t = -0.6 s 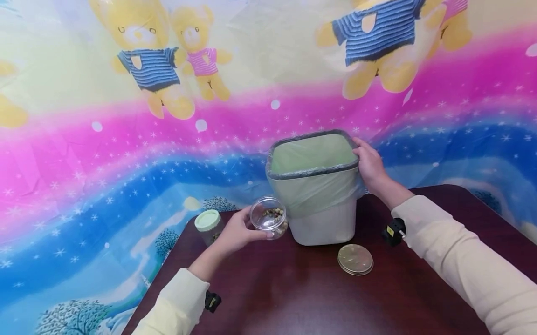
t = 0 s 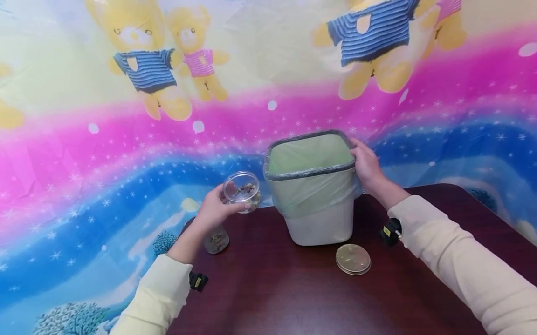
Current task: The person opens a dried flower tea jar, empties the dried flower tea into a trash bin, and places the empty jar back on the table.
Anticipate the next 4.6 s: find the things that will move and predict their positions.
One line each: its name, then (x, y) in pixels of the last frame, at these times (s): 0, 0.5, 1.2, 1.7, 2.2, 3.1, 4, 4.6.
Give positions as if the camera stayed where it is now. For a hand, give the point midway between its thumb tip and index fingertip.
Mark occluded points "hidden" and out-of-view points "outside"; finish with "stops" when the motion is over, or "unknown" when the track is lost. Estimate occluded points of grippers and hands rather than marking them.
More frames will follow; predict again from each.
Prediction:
clear open plastic jar: (243, 193) (235, 167) (255, 144) (274, 139) (286, 137) (297, 144) stops
left hand: (245, 194) (238, 172) (259, 147) (276, 141) (284, 136) (295, 135) stops

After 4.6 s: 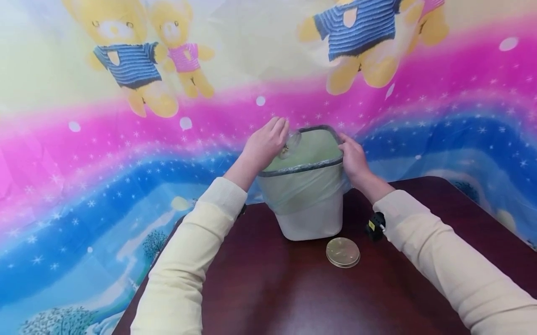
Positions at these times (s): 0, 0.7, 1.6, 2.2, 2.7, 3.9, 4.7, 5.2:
clear open plastic jar: (287, 139) (292, 139) (292, 135) (292, 133) (291, 131) (287, 132) (271, 130) (255, 135)
left hand: (285, 131) (290, 131) (299, 133) unknown

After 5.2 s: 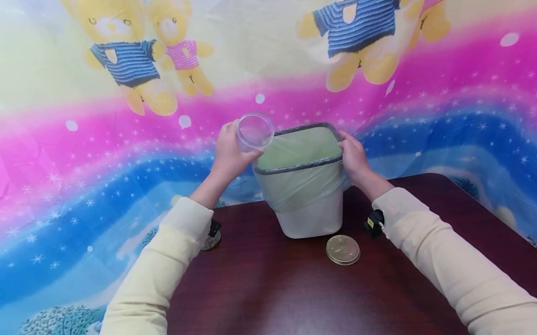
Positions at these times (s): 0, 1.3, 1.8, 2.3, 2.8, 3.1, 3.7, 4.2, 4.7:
clear open plastic jar: (254, 133) (235, 167) (251, 194) (269, 220) (283, 236) (280, 242) (274, 240) stops
left hand: (256, 135) (236, 169) (252, 198) (270, 222) (284, 237) (282, 242) (275, 241) stops

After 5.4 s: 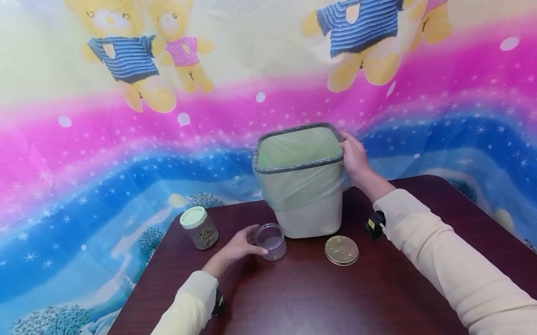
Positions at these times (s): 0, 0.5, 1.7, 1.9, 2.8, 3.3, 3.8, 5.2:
tea jar with light green lid: (199, 229) (199, 229) (199, 229) (199, 228) (200, 228) (201, 229) (205, 233) (239, 251)
left hand: (266, 238) (237, 213) (191, 222) (194, 223) (198, 224) (199, 224) (204, 229) (242, 245)

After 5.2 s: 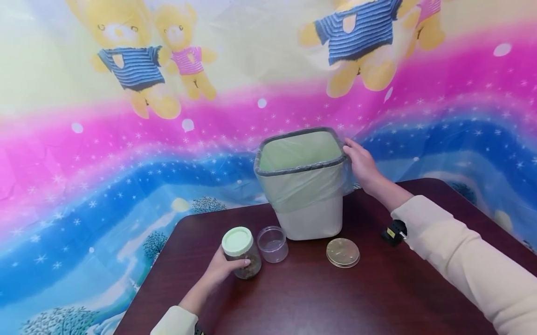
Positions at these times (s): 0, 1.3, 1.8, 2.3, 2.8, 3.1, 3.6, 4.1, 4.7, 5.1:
tea jar with light green lid: (242, 253) (284, 270) (301, 268) (308, 267) (310, 266) stops
left hand: (245, 248) (290, 264) (308, 263) (316, 264) stops
right hand: (349, 140) (326, 226) (306, 255) (304, 255) (305, 256) (306, 256) (307, 255) stops

